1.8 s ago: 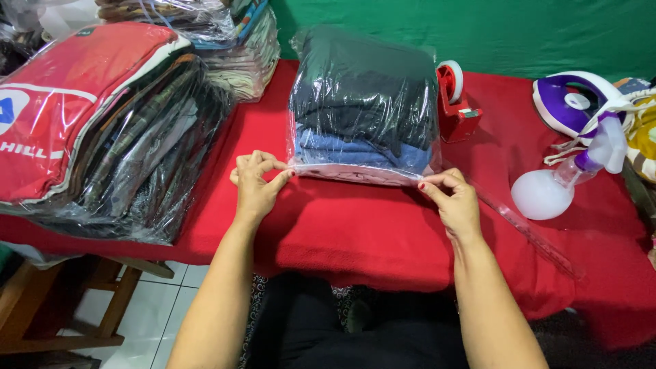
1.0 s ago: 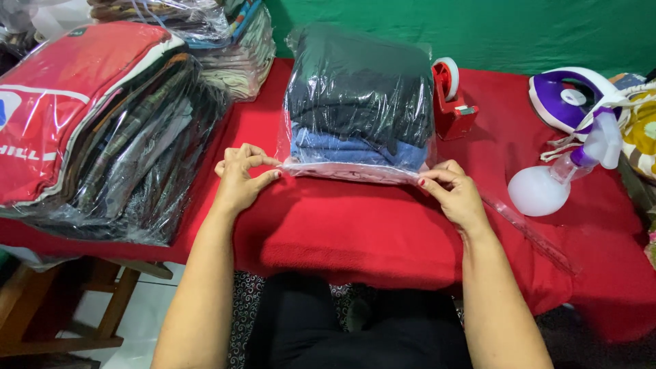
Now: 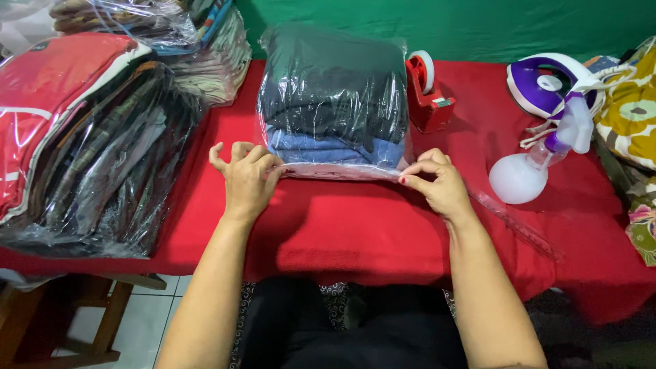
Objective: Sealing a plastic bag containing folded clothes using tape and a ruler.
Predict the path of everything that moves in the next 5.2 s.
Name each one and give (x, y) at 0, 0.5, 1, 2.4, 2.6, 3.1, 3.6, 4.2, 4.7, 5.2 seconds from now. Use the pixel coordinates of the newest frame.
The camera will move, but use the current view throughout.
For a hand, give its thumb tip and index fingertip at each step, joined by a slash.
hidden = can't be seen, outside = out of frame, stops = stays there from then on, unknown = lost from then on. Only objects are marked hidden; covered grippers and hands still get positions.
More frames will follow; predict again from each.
left hand: (285, 169)/(279, 167) (285, 169)/(280, 167) (283, 169)/(279, 167) (385, 180)/(390, 179) (384, 186)/(387, 185) (347, 176)/(341, 171) (259, 171)/(253, 170) (256, 170)/(251, 170) (252, 177)/(247, 170) (249, 174)/(244, 170)
right hand: (402, 182)/(403, 176) (405, 183)/(408, 176) (403, 179)/(406, 174) (409, 165)/(415, 159) (412, 164)/(414, 160) (385, 198)/(388, 181) (395, 179)/(400, 173) (398, 180)/(401, 174) (409, 177)/(410, 171) (404, 181)/(405, 174)

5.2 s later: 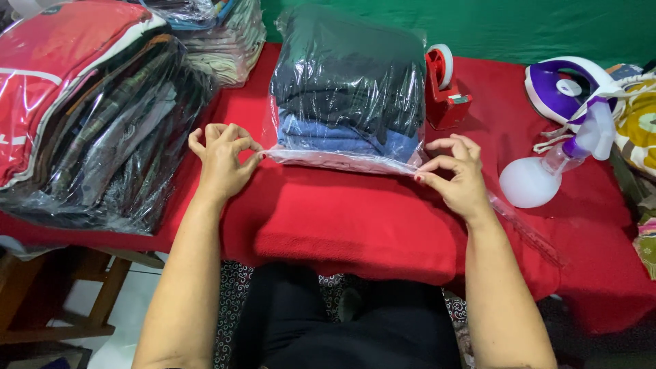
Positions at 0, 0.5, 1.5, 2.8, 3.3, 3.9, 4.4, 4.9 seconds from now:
left hand: (261, 159)/(256, 154) (259, 158)/(257, 153) (403, 171)/(409, 171) (395, 179)/(399, 173) (394, 181)/(399, 175) (392, 175)/(395, 169) (373, 179)/(376, 170) (283, 153)/(280, 154)
right hand: (417, 180)/(419, 173) (420, 177)/(428, 173) (426, 184)/(426, 177) (410, 189)/(411, 183) (410, 193)/(413, 189) (415, 191)/(416, 189) (419, 190)/(420, 182) (428, 185)/(430, 184)

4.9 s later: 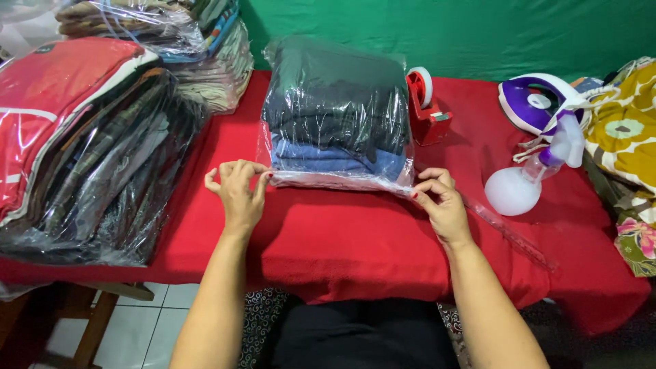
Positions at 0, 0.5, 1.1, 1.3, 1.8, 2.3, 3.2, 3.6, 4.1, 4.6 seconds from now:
transparent plastic ruler: (494, 221) (494, 221) (494, 221) (494, 221) (494, 221) (494, 221) (465, 181) (355, 159) (218, 152) (238, 116)
left hand: (270, 172)/(267, 174) (265, 182)/(264, 172) (257, 182)/(251, 170) (257, 181)/(250, 171) (257, 177)/(253, 172) (276, 189)/(253, 156) (266, 168)/(263, 160) (262, 176)/(258, 169) (264, 180)/(258, 171) (258, 182)/(261, 173)
right hand: (410, 195)/(412, 194) (419, 186)/(414, 186) (431, 180)/(429, 179) (415, 188)/(410, 186) (422, 181)/(424, 183) (436, 188)/(440, 174) (480, 173)/(481, 169) (387, 159)/(380, 145) (261, 163)/(258, 154) (260, 151)/(264, 143)

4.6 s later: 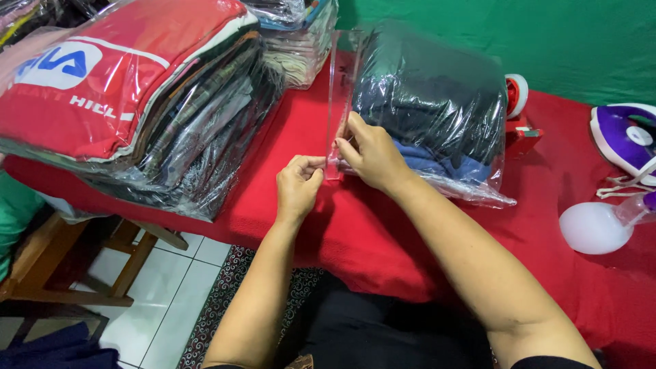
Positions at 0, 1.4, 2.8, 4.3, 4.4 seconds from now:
transparent plastic ruler: (341, 103) (320, 91) (336, 94) (359, 93) (364, 95)
left hand: (320, 169)/(323, 161) (325, 168)/(319, 165) (333, 161)/(332, 155) (346, 167)/(338, 163) (348, 168)/(341, 164)
right hand: (337, 140)/(343, 133) (347, 173)/(343, 162) (341, 168)/(343, 163) (361, 191)/(356, 163) (361, 191)/(358, 163)

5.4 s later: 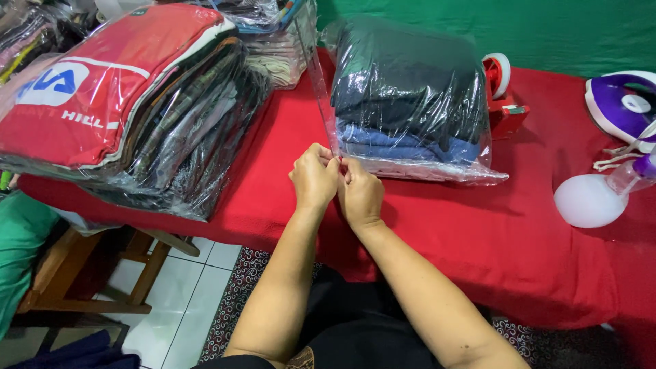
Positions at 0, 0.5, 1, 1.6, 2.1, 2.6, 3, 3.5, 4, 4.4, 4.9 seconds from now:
clear plastic bag of folded dark and blue clothes: (410, 103) (408, 101) (406, 97) (407, 99) (412, 99) (403, 112) (400, 111) (397, 110) (397, 111) (402, 110) (403, 108)
transparent plastic ruler: (319, 82) (332, 85) (329, 82) (348, 81) (347, 88) (337, 99) (328, 105) (328, 107) (333, 105) (332, 104) (338, 104)
left hand: (336, 158)/(329, 159) (329, 159)/(334, 155) (335, 142)/(325, 103) (352, 142)/(339, 137) (351, 156)/(343, 139) (349, 166)/(344, 146) (346, 168)/(337, 149) stops
right hand: (336, 168)/(342, 162) (338, 164)/(343, 161) (342, 162)/(349, 163) (357, 162)/(370, 170) (361, 165)/(375, 171) (514, 118)/(515, 113) (494, 108)/(490, 118) (506, 105)/(503, 106) (507, 116)/(507, 118) (502, 135)/(502, 137) (510, 129)/(508, 132)

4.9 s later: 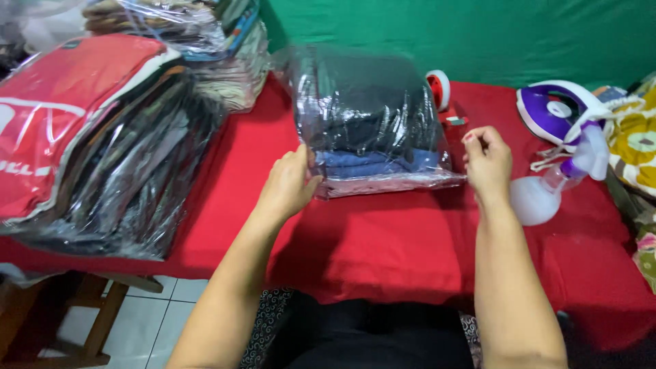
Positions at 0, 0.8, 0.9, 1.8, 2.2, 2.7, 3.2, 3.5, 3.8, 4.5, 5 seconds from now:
transparent plastic ruler: (306, 121) (319, 119) (320, 119) (317, 125) (317, 127) (314, 128) (313, 129) (313, 129) (314, 128) (322, 117) (322, 116)
right hand: (467, 137)/(466, 140) (332, 187)/(334, 191) (334, 185)/(335, 190) (384, 174)/(401, 184) (461, 112)/(458, 114) (451, 120)/(449, 122) (452, 138)/(451, 139) (451, 134)/(451, 140) (456, 141)/(452, 140) (335, 208)/(337, 208) (326, 190)/(337, 195)

